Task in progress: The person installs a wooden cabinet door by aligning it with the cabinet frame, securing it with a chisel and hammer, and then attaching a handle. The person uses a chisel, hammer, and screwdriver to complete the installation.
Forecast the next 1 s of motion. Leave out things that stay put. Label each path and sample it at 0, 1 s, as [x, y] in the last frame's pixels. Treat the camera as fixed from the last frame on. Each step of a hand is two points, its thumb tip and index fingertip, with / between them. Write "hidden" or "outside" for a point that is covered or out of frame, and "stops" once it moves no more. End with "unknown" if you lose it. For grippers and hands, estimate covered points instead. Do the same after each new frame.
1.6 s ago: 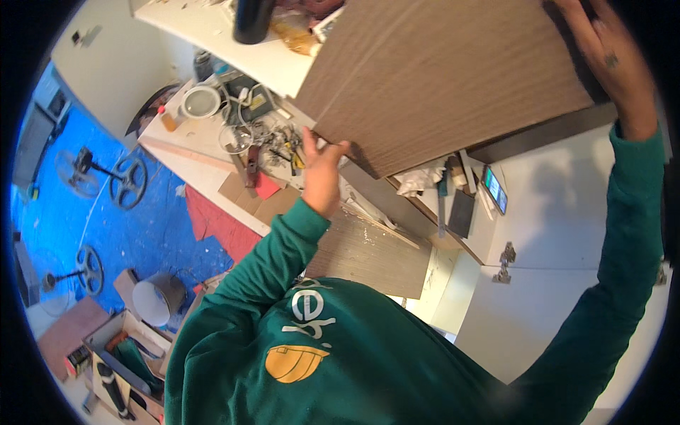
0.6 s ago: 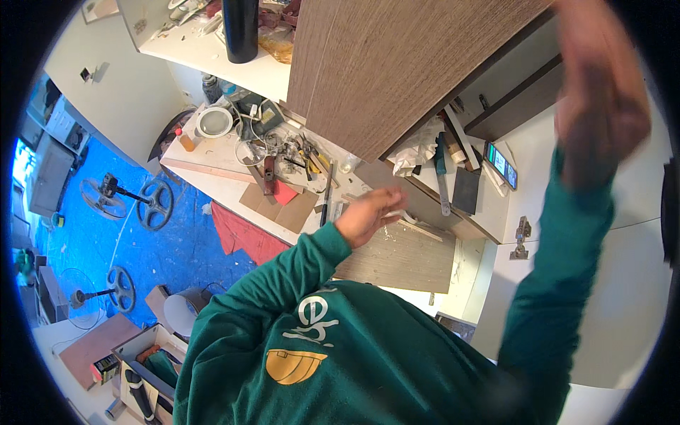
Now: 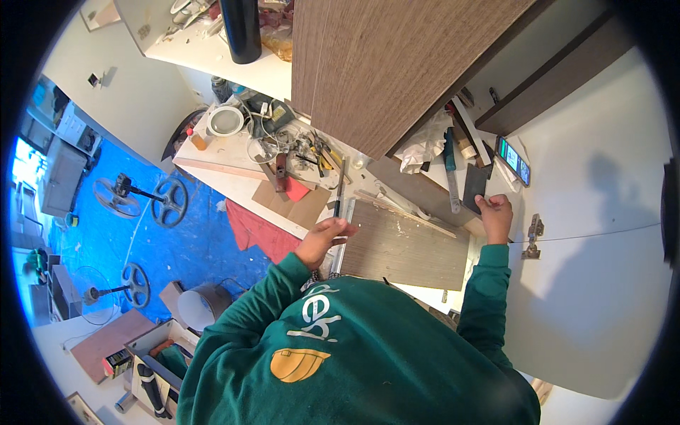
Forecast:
left hand: [340, 219]/[351, 228] [354, 234]/[360, 240]

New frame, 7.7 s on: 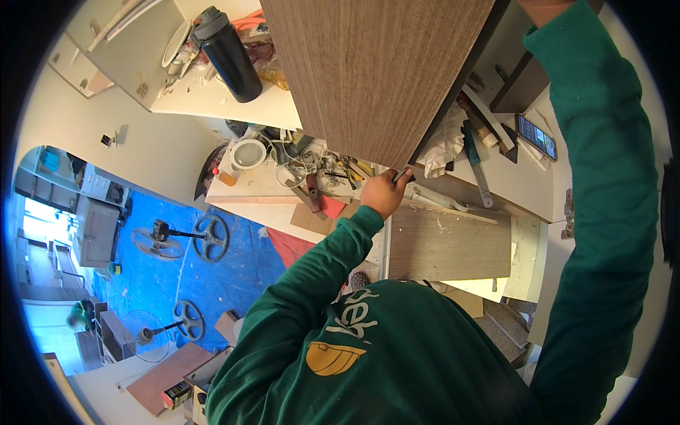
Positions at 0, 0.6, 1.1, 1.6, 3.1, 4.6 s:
dark gray sandpaper sheet: [399, 176] [372, 185] [338, 176] [329, 163] [316, 250] [321, 250]
left hand: [409, 172]/[396, 179] [377, 187]/[377, 168] [331, 166]/[336, 156] [330, 165]/[331, 149] [314, 243]/[315, 240] [321, 245]/[320, 242]

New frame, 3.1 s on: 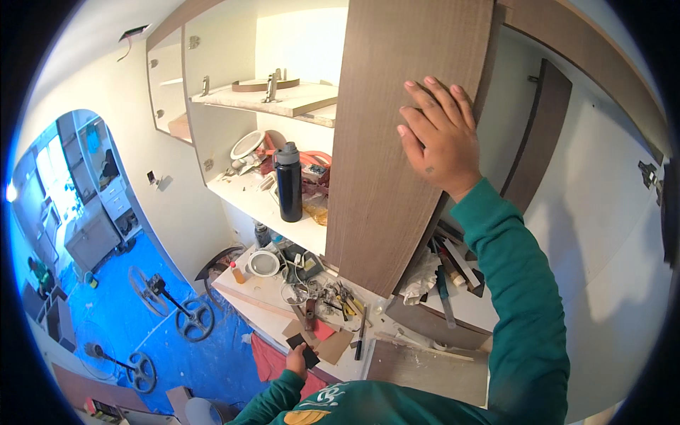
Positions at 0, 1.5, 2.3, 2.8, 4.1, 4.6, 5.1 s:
wood-grain cabinet door: [395, 149] [396, 142] [396, 143] [407, 185] stops
dark gray sandpaper sheet: [303, 351] [307, 353] [300, 340] [303, 353] [398, 327] [456, 279] [475, 258]
left hand: [303, 344]/[304, 343] [308, 348]/[308, 347] [297, 333]/[303, 333] [301, 349]/[302, 342] [312, 357]/[312, 367] [289, 400]/[286, 395] outside
right hand: [406, 125]/[409, 115] [409, 123]/[410, 112] [406, 125]/[407, 113] [371, 283]/[386, 287] [412, 333]/[406, 337] [466, 287]/[460, 293] [481, 262]/[480, 262]

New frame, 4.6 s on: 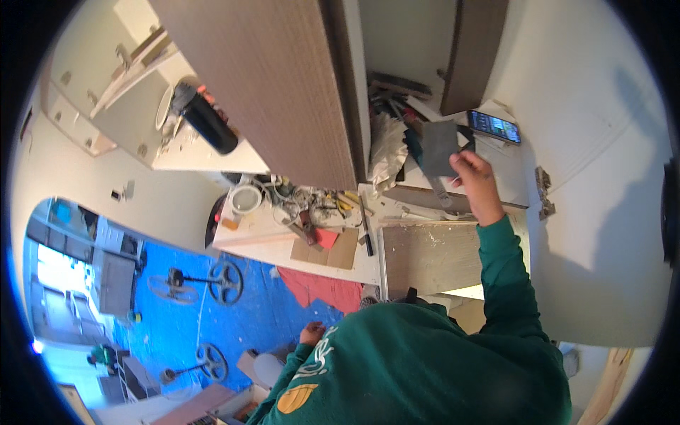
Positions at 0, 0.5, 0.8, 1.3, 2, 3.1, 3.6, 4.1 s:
wood-grain cabinet door: [271, 74] [271, 74] [271, 74] [271, 74] [271, 74] [254, 36] [244, 31] [246, 32]
dark gray sandpaper sheet: [439, 148] [460, 116] [457, 110] [445, 125] [411, 116] [439, 125] stops
left hand: [323, 327]/[320, 322] [346, 371]/[344, 373] [357, 365]/[357, 366] [320, 332]/[325, 336] [192, 94]/[180, 74] unknown
right hand: [454, 156]/[450, 163] [469, 119]/[468, 119] [467, 115]/[468, 115] [467, 117]/[469, 119] [406, 134]/[407, 119] [449, 135]/[452, 121] [464, 153]/[468, 143] [461, 152]/[465, 144]

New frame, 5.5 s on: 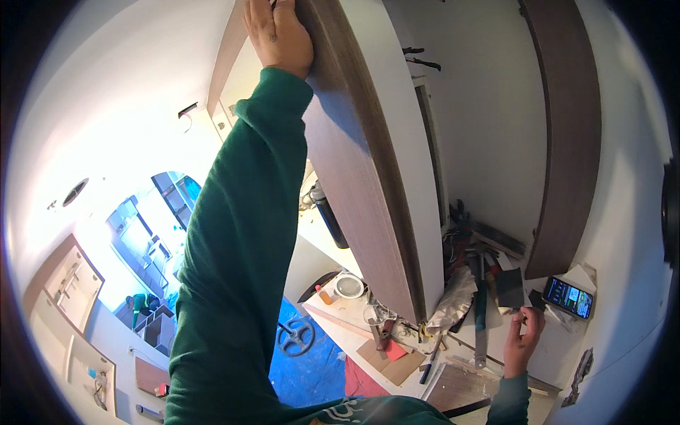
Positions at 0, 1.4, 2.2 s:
left hand: outside [302, 3]/outside outside/[266, 20]

